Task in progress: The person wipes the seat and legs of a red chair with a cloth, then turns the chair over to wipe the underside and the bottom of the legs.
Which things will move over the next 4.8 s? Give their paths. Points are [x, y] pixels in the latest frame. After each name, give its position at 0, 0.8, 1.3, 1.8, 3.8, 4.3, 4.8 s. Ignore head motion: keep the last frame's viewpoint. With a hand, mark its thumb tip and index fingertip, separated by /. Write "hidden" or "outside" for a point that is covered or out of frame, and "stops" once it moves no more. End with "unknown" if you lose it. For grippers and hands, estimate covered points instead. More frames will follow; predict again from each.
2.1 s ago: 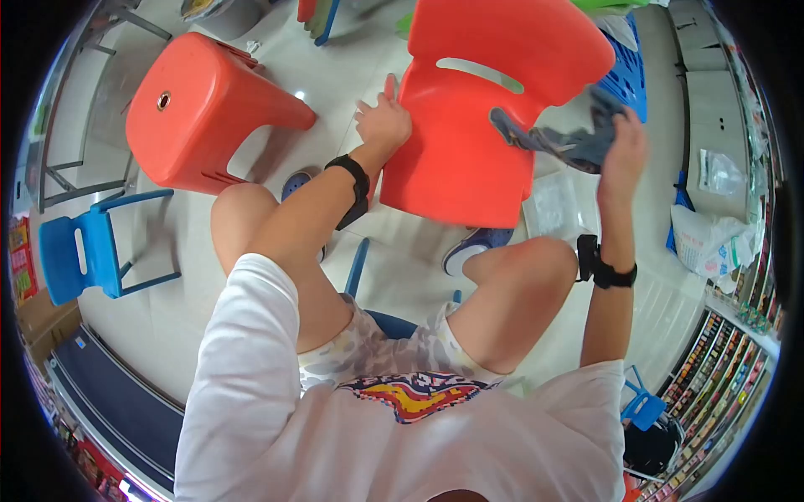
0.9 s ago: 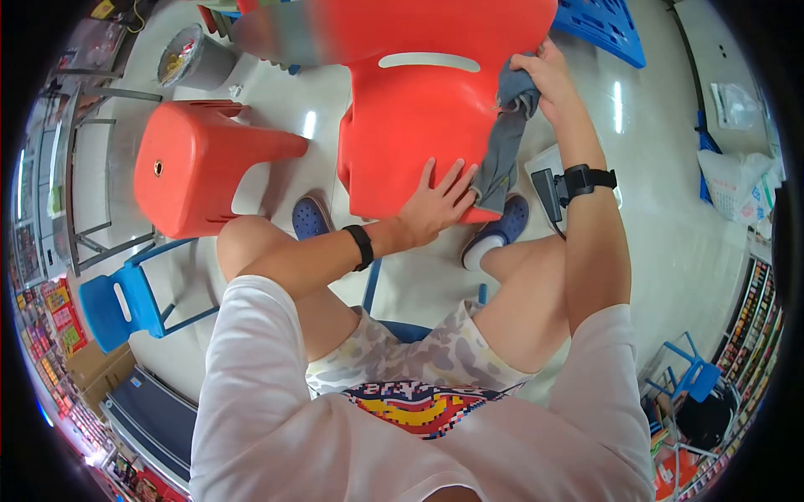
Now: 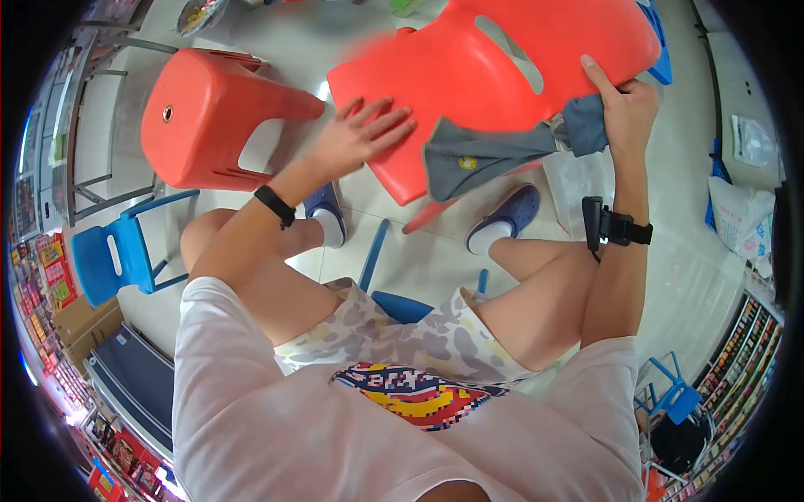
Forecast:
red plastic chair with backrest: [471, 78] [448, 99] [441, 78] [432, 53] [409, 70] [413, 86] [378, 111]
grey cloth with daisy pattern: [515, 148] [490, 148] [483, 105] [520, 117] [395, 115] [367, 174] [380, 139]
left hand: [370, 145]/[415, 120] [332, 104]/[371, 79] [366, 214]/[380, 176] [392, 168]/[386, 151] [330, 122]/[343, 90] [339, 130]/[339, 94] [303, 153]/[306, 114]
right hand: [585, 60]/[597, 81] [593, 37]/[582, 49] outside/[581, 31] [535, 116]/[567, 125] [403, 129]/[384, 106] [387, 183]/[366, 170] [392, 158]/[377, 143]

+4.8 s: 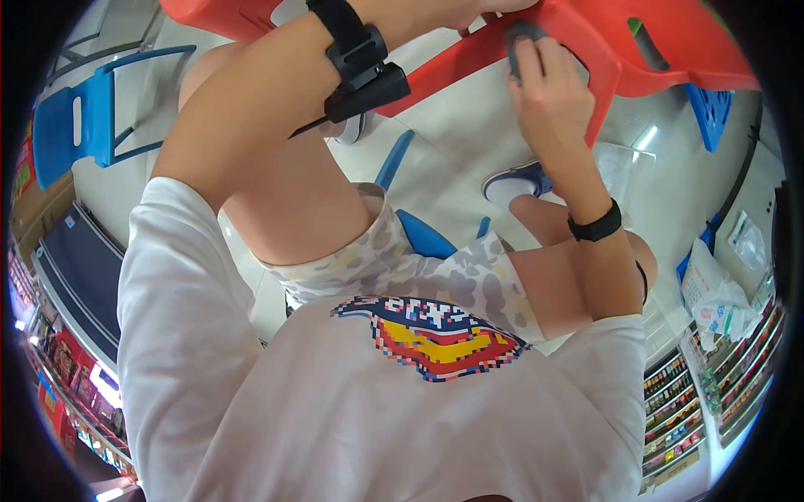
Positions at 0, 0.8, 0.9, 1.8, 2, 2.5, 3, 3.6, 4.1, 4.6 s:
red plastic chair with backrest: [590, 28] [593, 39] [595, 40] [601, 33] [599, 29] [588, 46] [586, 46] [565, 33] [573, 50] [588, 52]
grey cloth with daisy pattern: [520, 43] [459, 61] [446, 68] [420, 94] [474, 92] [620, 116] [582, 85] [570, 68] [586, 97] [607, 116]
left hand: [451, 4]/outside [530, 18]/[529, 43] [534, 19]/[530, 46] [538, 28]/[518, 32] [546, 32]/[521, 37] [585, 29]/[556, 42] [581, 27]/[553, 35] [584, 31]/[552, 45] [579, 27]/[544, 38] [575, 26]/[538, 36]
right hand: [517, 68]/[521, 45] [466, 85]/[464, 60] [458, 87]/[453, 64] [440, 119]/[432, 98] [504, 108]/[492, 73] [646, 109]/[666, 86] [596, 71]/[626, 51] [590, 42]/[605, 38] [586, 102]/[605, 85] [620, 104]/[633, 95]

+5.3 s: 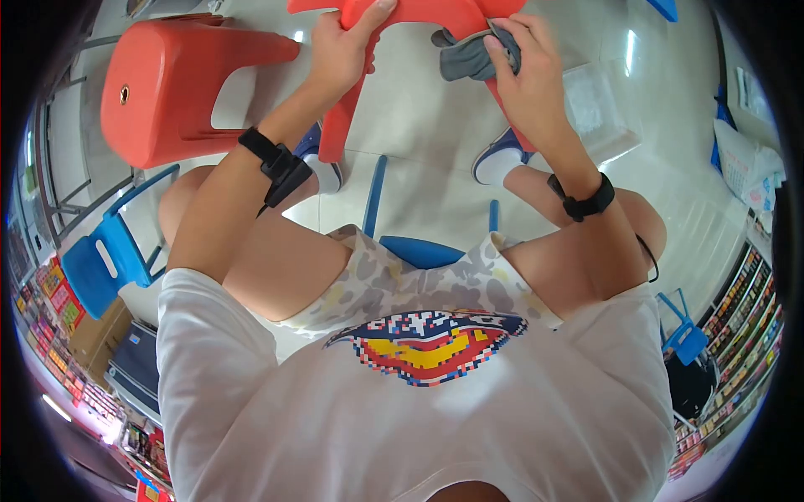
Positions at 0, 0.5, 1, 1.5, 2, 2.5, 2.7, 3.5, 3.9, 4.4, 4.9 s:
red plastic chair with backrest: [427, 8] [443, 24] [466, 45] [468, 53] [474, 61] [484, 75] [481, 75] [479, 78] [483, 90] stops
grey cloth with daisy pattern: [480, 55] [486, 86] [499, 121] [502, 143] [516, 141] [489, 116] [499, 110] [498, 144] [496, 141] [498, 144] [494, 139]
left hand: outside/[374, 22] outside/[364, 14] outside/[366, 14] [381, 1]/[363, 18] outside/[364, 11] outside/[368, 17] outside/[367, 16] outside/[364, 12] [373, 1]/[365, 12] outside/[364, 8] outside/[362, 18]
right hand: [488, 39]/[498, 20] [498, 85]/[506, 57] [516, 124]/[522, 99] [525, 152]/[521, 122] [533, 157]/[520, 128] [499, 105]/[511, 89] [489, 109]/[502, 92] [507, 138]/[515, 110] [499, 135]/[507, 109] [506, 134]/[505, 109] [500, 131]/[509, 112]

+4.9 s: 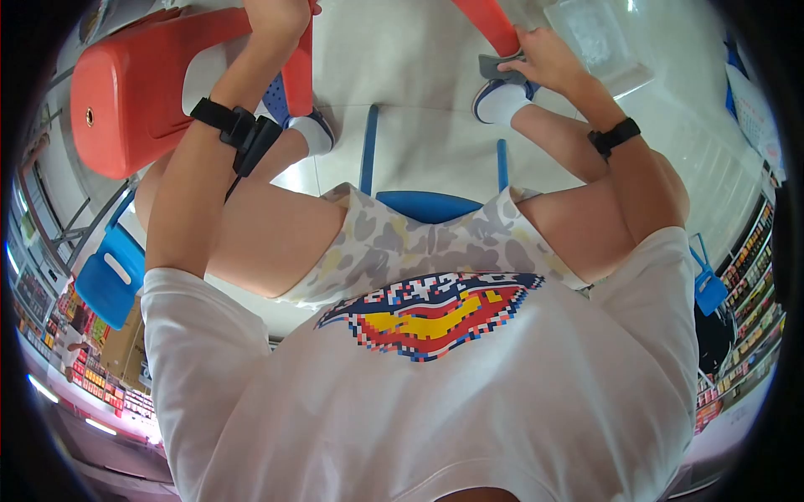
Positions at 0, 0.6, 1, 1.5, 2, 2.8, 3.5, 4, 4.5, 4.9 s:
red plastic chair with backrest: [481, 13] [481, 8] outside outside outside outside outside outside outside outside
grey cloth with daisy pattern: [505, 69] [497, 52] [504, 54] [492, 31] [510, 58] [482, 21] [497, 20] [519, 66] [492, 1] [477, 12]
right hand: [511, 60]/[518, 38] [506, 45]/[510, 31] [509, 37]/[512, 31] [498, 13]/[505, 9] [490, 40]/[501, 12] [480, 4]/outside [507, 3]/outside [514, 54]/[512, 32] outside outside

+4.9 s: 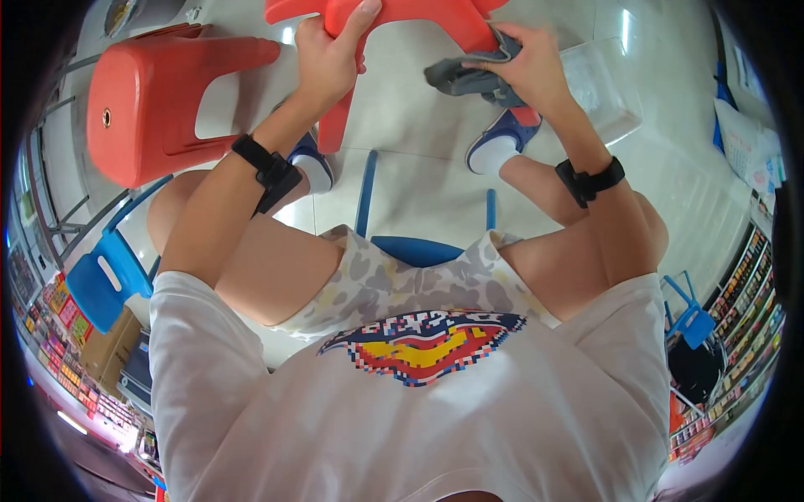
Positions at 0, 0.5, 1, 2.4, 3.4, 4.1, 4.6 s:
red plastic chair with backrest: [408, 8] [409, 14] [405, 12] [406, 19] outside outside outside
grey cloth with daisy pattern: [477, 75] [495, 108] [504, 89] [503, 122] [462, 60] [422, 135] [416, 99]
left hand: [373, 4]/[364, 33] [375, 12]/[369, 31] outside/[365, 27] [377, 7]/[366, 31] [397, 38]/[352, 29] [317, 35]/[311, 16] outside
right hand: [470, 60]/[482, 33] [497, 106]/[497, 81] [508, 87]/[487, 48] [517, 116]/[515, 111] [494, 84]/[495, 71] [422, 141]/[439, 127] [393, 105]/[417, 96]

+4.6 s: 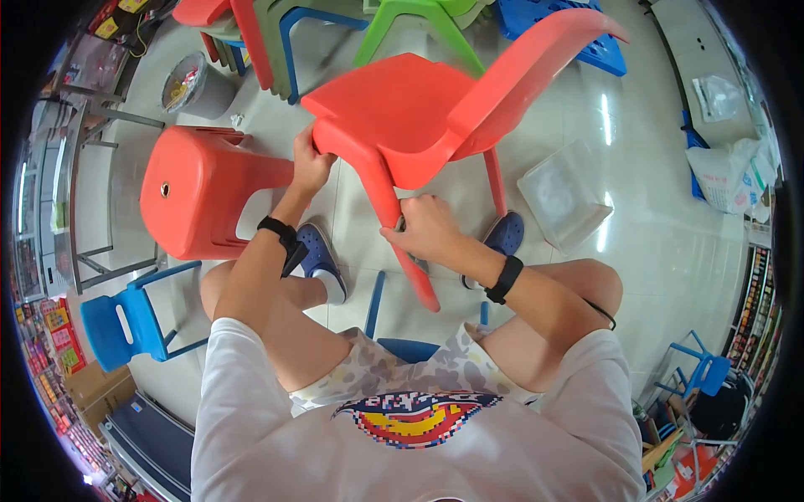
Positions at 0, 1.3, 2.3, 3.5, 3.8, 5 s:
red plastic chair with backrest: [427, 119] [266, 99] [307, 82] [307, 77] [303, 87] [285, 112]
grey cloth with daisy pattern: [404, 228] [386, 219] [560, 36] [404, 51] [416, 29] [325, 158]
left hand: [335, 147]/[338, 122] [205, 90]/[203, 88] [205, 69]/[212, 72] [192, 87]/[205, 88] [206, 85]/[214, 85] [164, 96]/[202, 98]
right hand: [389, 233]/[405, 226] [388, 233]/[388, 226] [657, 73]/outside [404, 44]/[427, 11] [416, 7]/outside [324, 215]/[290, 174]

